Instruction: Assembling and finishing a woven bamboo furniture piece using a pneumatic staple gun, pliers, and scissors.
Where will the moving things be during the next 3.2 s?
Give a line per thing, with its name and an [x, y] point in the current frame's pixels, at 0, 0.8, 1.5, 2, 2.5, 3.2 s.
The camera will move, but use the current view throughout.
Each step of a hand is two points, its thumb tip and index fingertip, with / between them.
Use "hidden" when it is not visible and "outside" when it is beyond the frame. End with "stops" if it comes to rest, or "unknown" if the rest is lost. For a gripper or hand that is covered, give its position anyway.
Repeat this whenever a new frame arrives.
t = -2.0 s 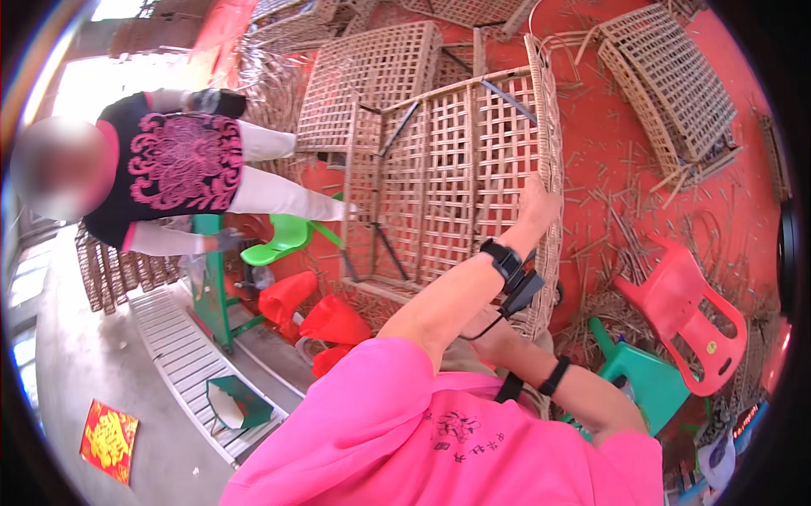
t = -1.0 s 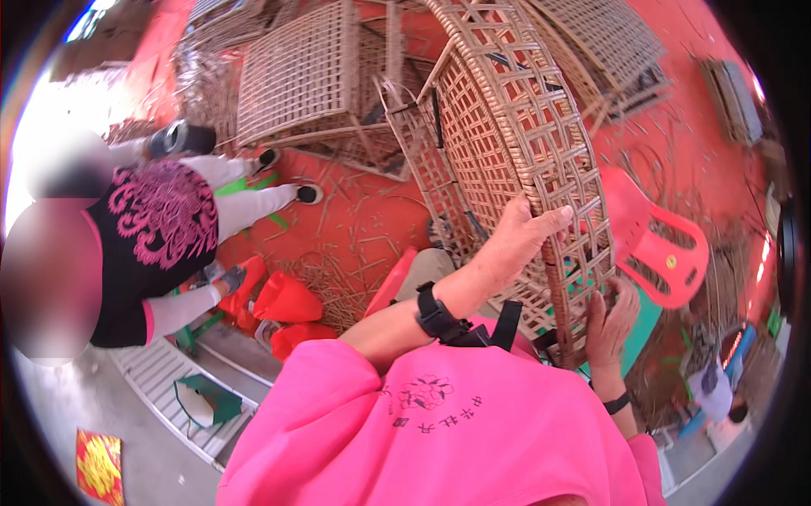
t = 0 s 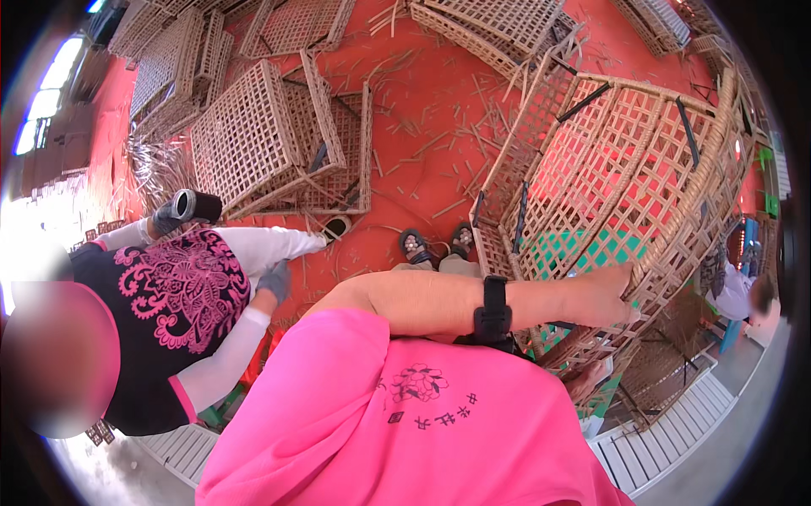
woven bamboo lattice frame with loose strip ends: [608, 202] [649, 181] [652, 186] [644, 179] [653, 169] [525, 120]
left hand: [636, 317]/[633, 278] [640, 282]/[640, 254] [637, 278]/[633, 249] [630, 281]/[639, 253] [630, 272]/[636, 245] [556, 176]/[551, 166]
right hand: [588, 361]/[603, 354] [574, 335]/[581, 330] [581, 401]/[580, 393] [600, 353]/[592, 346] [601, 317]/[588, 309] [617, 152]/[612, 144]

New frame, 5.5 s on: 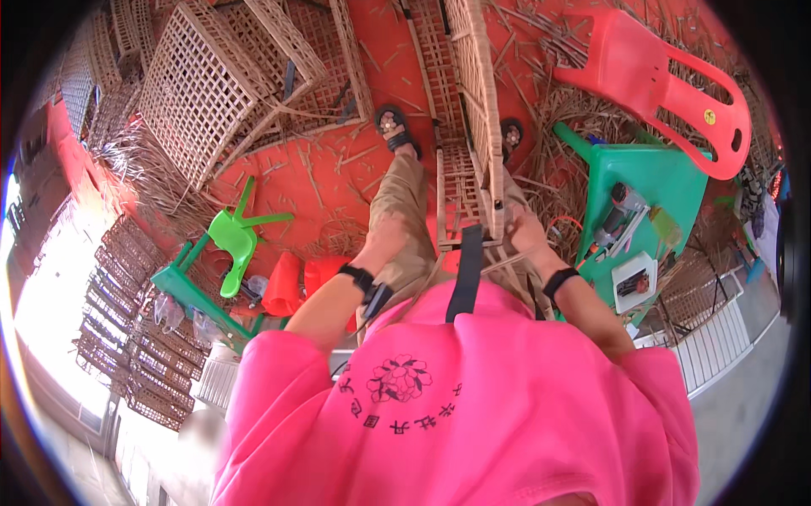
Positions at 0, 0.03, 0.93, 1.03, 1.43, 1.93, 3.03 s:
woven bamboo lattice frame with loose strip ends: [466, 108] [472, 112] [479, 126] [477, 127] [477, 120] [476, 102] [467, 195]
left hand: [407, 236]/[406, 222] [402, 244]/[399, 229] [449, 252]/[461, 230] [462, 255]/[472, 235] [452, 221]/[457, 212] [455, 188]/[450, 172] [461, 250]/[457, 237]
right hand: [509, 224]/[508, 209] [514, 231]/[513, 217] [519, 311]/[515, 313] [518, 301]/[514, 306] [515, 289]/[519, 302] [533, 200]/[548, 179] [535, 205]/[554, 194]

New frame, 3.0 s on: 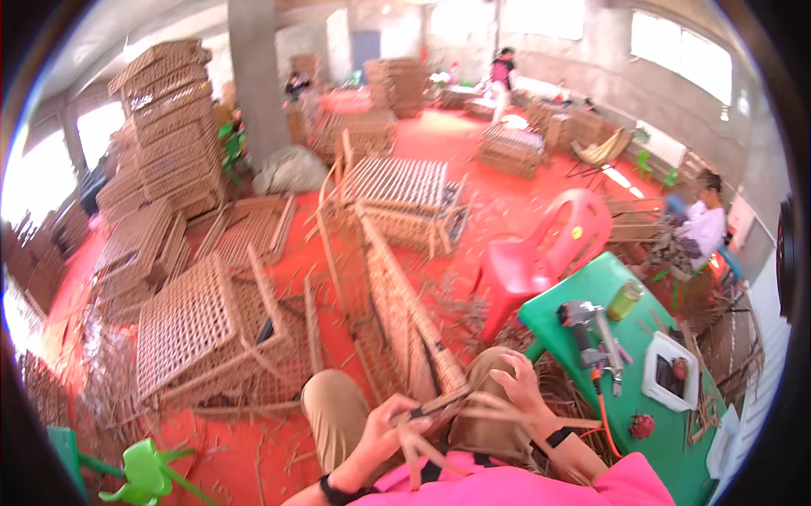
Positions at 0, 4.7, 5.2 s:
woven bamboo lattice frame with loose strip ends: [395, 304] [352, 319] [381, 322]
left hand: [426, 424]/[416, 412] [188, 409]/[218, 292] [415, 449]/[395, 427]
right hand: [493, 376]/[502, 356] [475, 395]/[477, 361] [411, 441]/[397, 427]

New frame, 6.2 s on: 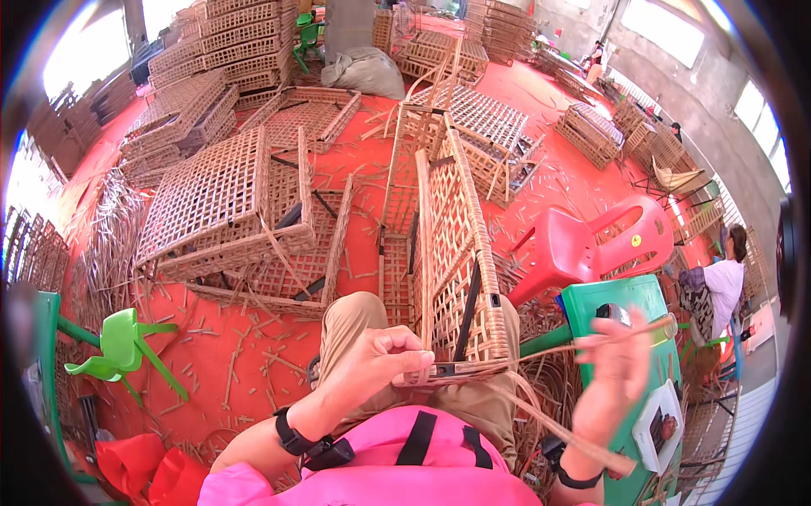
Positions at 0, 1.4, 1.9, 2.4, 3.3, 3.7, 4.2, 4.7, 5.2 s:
woven bamboo lattice frame with loose strip ends: [446, 247] [400, 261] [425, 255] [432, 257] [434, 255] [436, 254] [435, 260] [425, 253] [432, 243]
left hand: [429, 356]/[422, 364] [449, 426]/[443, 415] [441, 453]/[433, 444] [441, 459]/[429, 449] [427, 457]/[422, 447] [437, 352]/[428, 362] [414, 180]/[408, 206] [438, 383]/[412, 333] [428, 385]/[424, 365]
right hand: [611, 342]/[629, 308] [470, 418]/[474, 401] [484, 404]/[475, 405] [479, 406]/[471, 424] [449, 382]/[436, 393] [441, 424]/[441, 439] [456, 341]/[471, 308] [436, 310]/[430, 325] [422, 297]/[427, 320]

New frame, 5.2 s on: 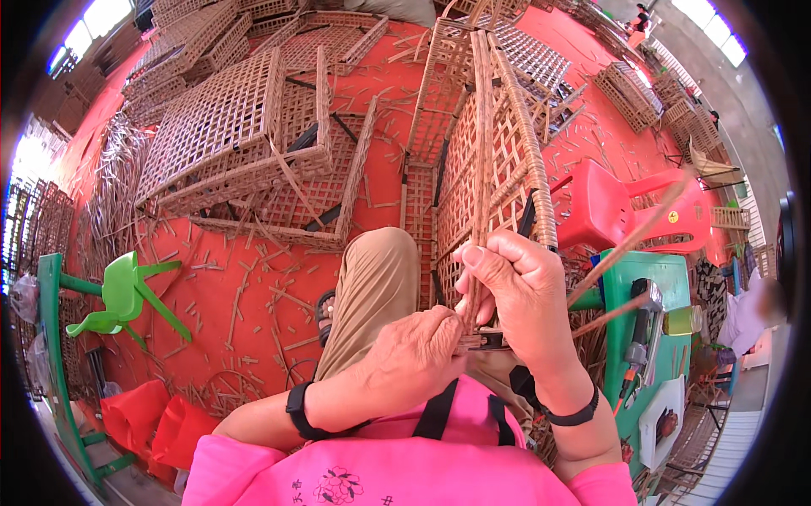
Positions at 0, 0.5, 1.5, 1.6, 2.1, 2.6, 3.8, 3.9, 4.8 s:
woven bamboo lattice frame with loose strip ends: [482, 177] [486, 168] [487, 166] [489, 167] [547, 166] [586, 213] [587, 252] [580, 255] [562, 253]
left hand: [457, 352]/[455, 329] [468, 365]/[461, 332] [398, 324]/[414, 332] [408, 322]/[421, 339] [423, 280]/[439, 299] [446, 323]/[448, 315] unknown
right hand: [468, 247]/[469, 277] [444, 256]/[450, 272] [485, 111]/[498, 112] [493, 109]/[496, 111] [596, 112]/[602, 107] [650, 207]/[662, 203] [651, 265]/[658, 266] [654, 266]/[664, 269] [654, 248]/[664, 247]

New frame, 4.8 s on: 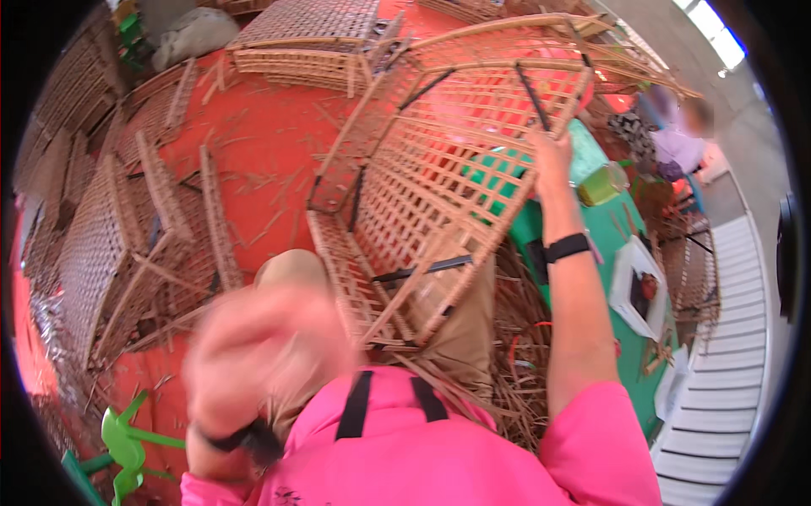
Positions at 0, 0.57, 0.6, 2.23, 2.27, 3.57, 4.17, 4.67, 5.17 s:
woven bamboo lattice frame with loose strip ends: [431, 190] [444, 175] [448, 177] [473, 148] [473, 148] [450, 154] stops
left hand: [311, 351]/[347, 355] [377, 328]/[373, 326] [371, 327]/[367, 328] [354, 328]/[356, 325] [356, 328]/[357, 325] [365, 317]/[361, 322] stops
right hand: [529, 132]/[541, 125] [537, 125]/[549, 127] [533, 122]/[546, 126] [517, 158]/[542, 144] [516, 159]/[541, 144] [518, 160]/[540, 157] [520, 158]/[536, 157] [519, 158]/[539, 155] [519, 153]/[537, 149]

